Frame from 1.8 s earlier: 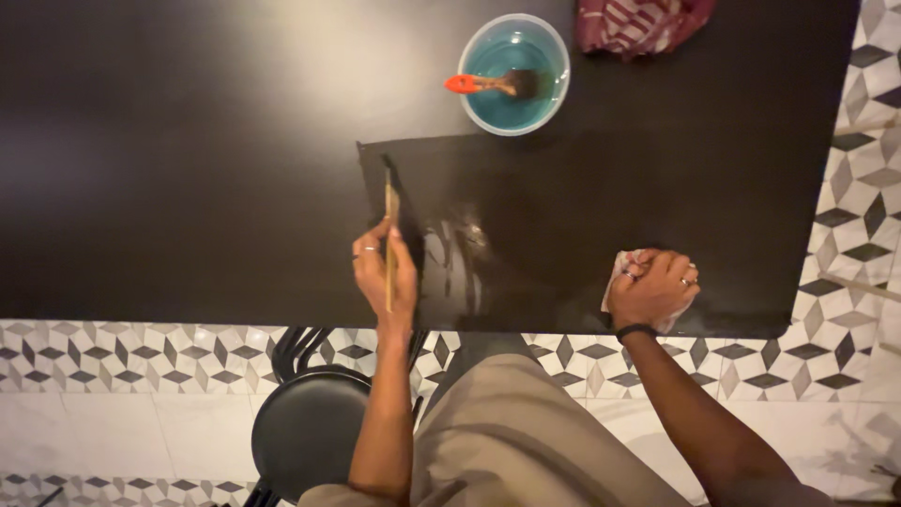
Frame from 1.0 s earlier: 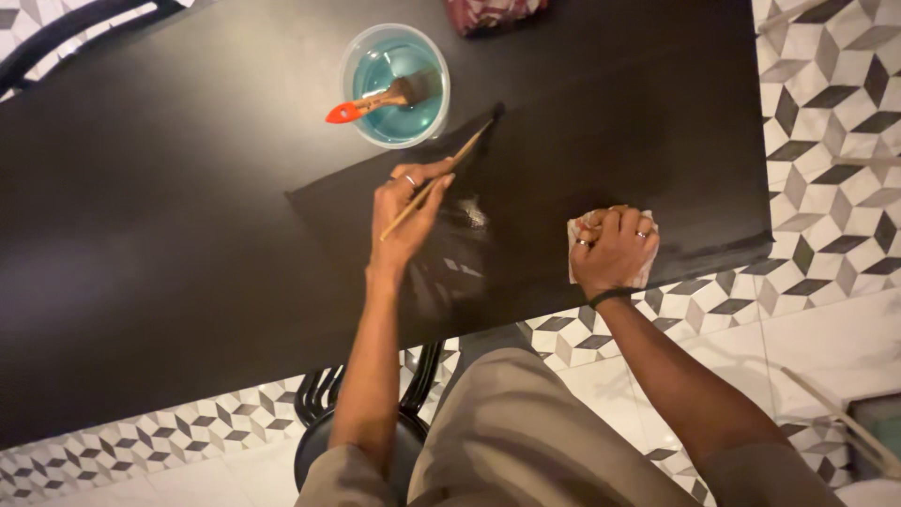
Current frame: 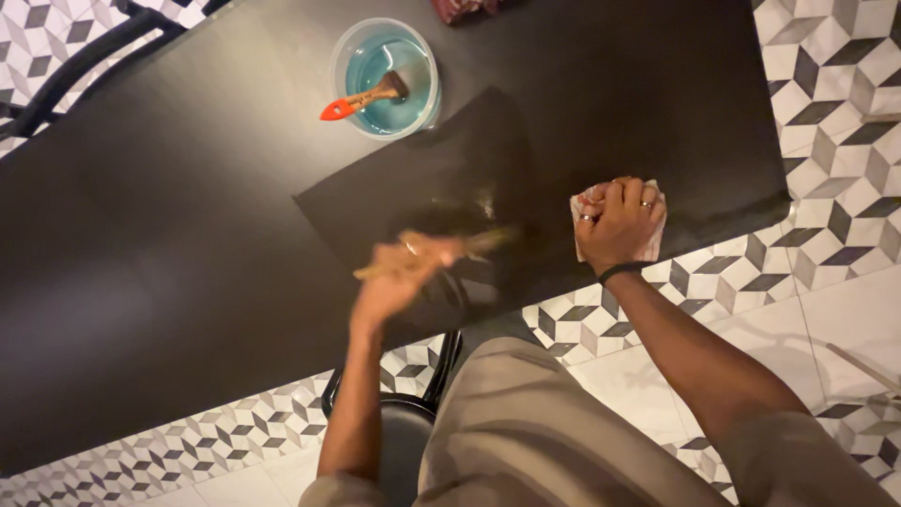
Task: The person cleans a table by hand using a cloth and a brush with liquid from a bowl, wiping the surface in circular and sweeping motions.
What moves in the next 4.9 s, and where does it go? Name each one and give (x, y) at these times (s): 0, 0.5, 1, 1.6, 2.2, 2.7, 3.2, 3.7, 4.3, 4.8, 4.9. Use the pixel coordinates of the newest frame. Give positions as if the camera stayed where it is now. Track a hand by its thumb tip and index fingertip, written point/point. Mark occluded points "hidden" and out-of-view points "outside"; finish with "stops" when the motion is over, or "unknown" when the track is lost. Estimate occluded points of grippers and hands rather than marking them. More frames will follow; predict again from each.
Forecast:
long wooden-handled paintbrush: (435, 255) (445, 155) (473, 255) (481, 263) (480, 278) (495, 263) (494, 281) (475, 310) (454, 320) (454, 342) (456, 360)
left hand: (450, 259)/(464, 251) (453, 157)/(451, 140) (484, 257)/(492, 243) (491, 267)/(498, 254) (489, 282)/(496, 270) (501, 271)/(511, 262) (499, 283)/(508, 272) (479, 303)/(482, 293) (461, 324)/(463, 312) (460, 345)/(458, 333) (460, 356)/(458, 345)
right hand: (593, 204)/(606, 192) (600, 208)/(617, 192) (607, 205)/(621, 197) (606, 205)/(622, 193) (605, 205)/(623, 190) (607, 205)/(622, 196) (611, 204)/(622, 195) (613, 201)/(627, 191) (615, 206)/(631, 190) (617, 198)/(634, 188) (616, 197)/(634, 190)

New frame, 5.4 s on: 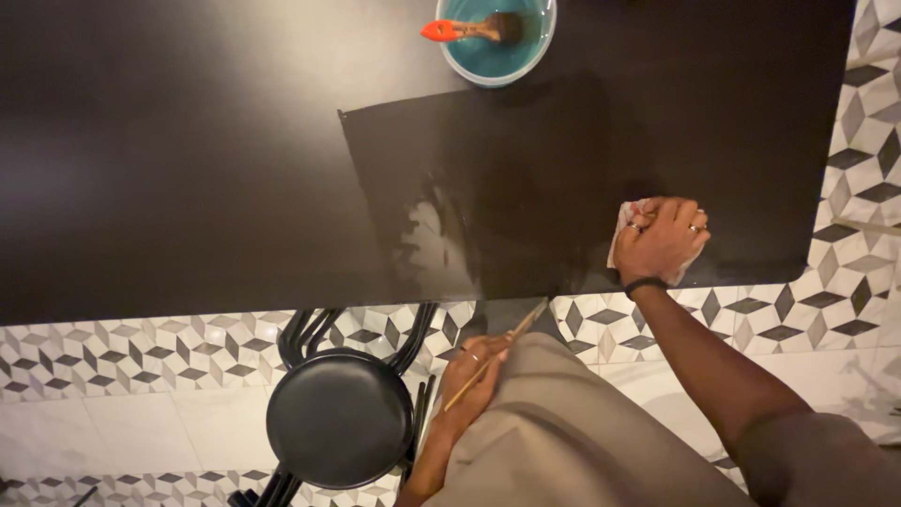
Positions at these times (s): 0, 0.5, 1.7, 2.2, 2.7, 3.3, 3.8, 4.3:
long wooden-handled paintbrush: (497, 353) (502, 360) (508, 374) (503, 366) (465, 368) (464, 347) (444, 334) (435, 328)
left hand: (497, 354)/(501, 342) (501, 356)/(499, 352) (510, 372)/(504, 363) (509, 362)/(507, 355) (468, 365)/(460, 355) (465, 345)/(461, 334) (447, 336)/(436, 325) (442, 325)/(434, 315)
right hand: (637, 222)/(656, 212) (640, 222)/(658, 208) (650, 217)/(661, 207) stops

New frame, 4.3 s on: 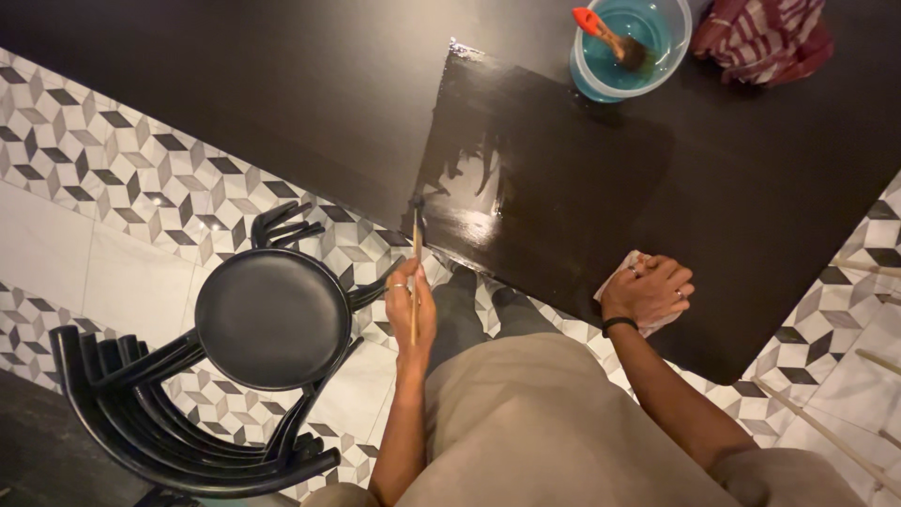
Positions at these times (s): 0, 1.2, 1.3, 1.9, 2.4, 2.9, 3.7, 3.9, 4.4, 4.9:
long wooden-handled paintbrush: (415, 273) (391, 231) (388, 207) (359, 66) (338, 203) (357, 196) (362, 244) (356, 223) (374, 225) (379, 218)
left hand: (423, 273)/(420, 261) (396, 224)/(395, 216) (392, 203)/(391, 195) (370, 65)/(370, 54) (352, 209)/(361, 198) (360, 198)/(366, 181) (369, 245)/(376, 228) (363, 221)/(367, 207) (382, 221)/(383, 212) (392, 214)/(390, 210)
right hand: (640, 268)/(653, 267) (640, 275)/(651, 271) (635, 275)/(651, 272) (620, 274)/(637, 274) (616, 274)/(632, 273) (612, 273)/(628, 272) (609, 276)/(625, 274) stops

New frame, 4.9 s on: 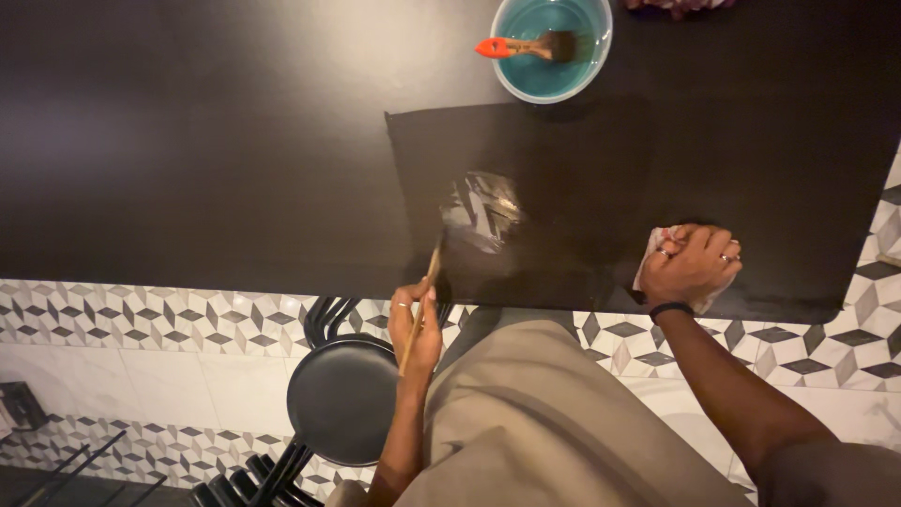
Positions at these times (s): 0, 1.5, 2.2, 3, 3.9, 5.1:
long wooden-handled paintbrush: (424, 300) (446, 285) (436, 278) (436, 262) (454, 248) (395, 263)
left hand: (435, 292)/(431, 288) (441, 276)/(440, 271) (432, 266)/(434, 257) (447, 248)/(450, 238) (466, 235)/(474, 228) (399, 252)/(409, 249)

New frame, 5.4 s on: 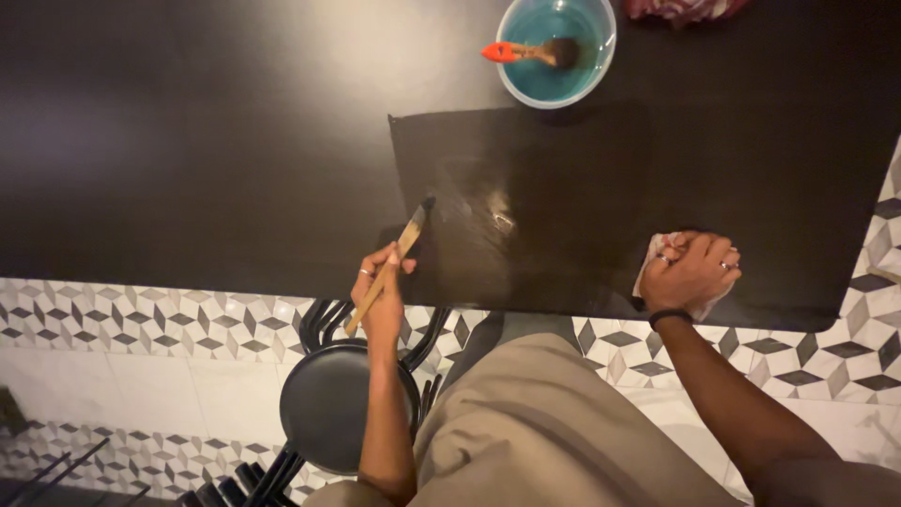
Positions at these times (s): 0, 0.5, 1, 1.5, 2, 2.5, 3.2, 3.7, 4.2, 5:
long wooden-handled paintbrush: (390, 266) (414, 294) (420, 328) (397, 354) (401, 352) (405, 350) (430, 344) (431, 354) (435, 333) (460, 290)
left hand: (392, 257)/(396, 249) (411, 284)/(419, 279) (438, 325)/(440, 315) (405, 345)/(410, 336) (412, 342)/(422, 335) (408, 342)/(417, 338) (429, 337)/(437, 331) (431, 344)/(426, 336) (447, 325)/(444, 318) (463, 286)/(460, 275)

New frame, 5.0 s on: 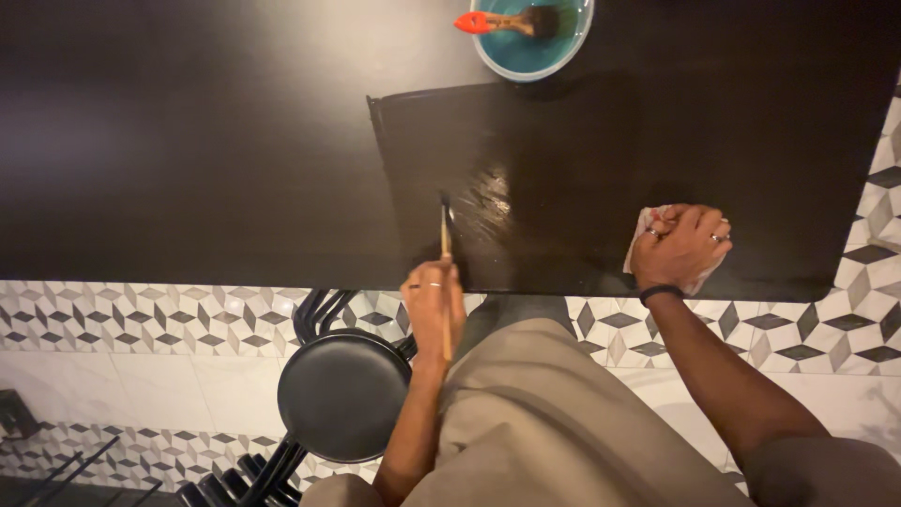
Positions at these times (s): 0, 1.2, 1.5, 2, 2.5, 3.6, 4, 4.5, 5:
long wooden-handled paintbrush: (446, 277) (505, 244) (411, 212) (511, 207) (422, 188) (433, 182) (395, 179) (425, 175) (405, 175)
left hand: (450, 273)/(446, 262) (527, 238)/(530, 228) (413, 197)/(408, 190) (518, 202)/(518, 191) (427, 182)/(417, 171) (438, 173)/(430, 162) (397, 172)/(393, 163) (429, 172)/(424, 162) (406, 169)/(408, 162)

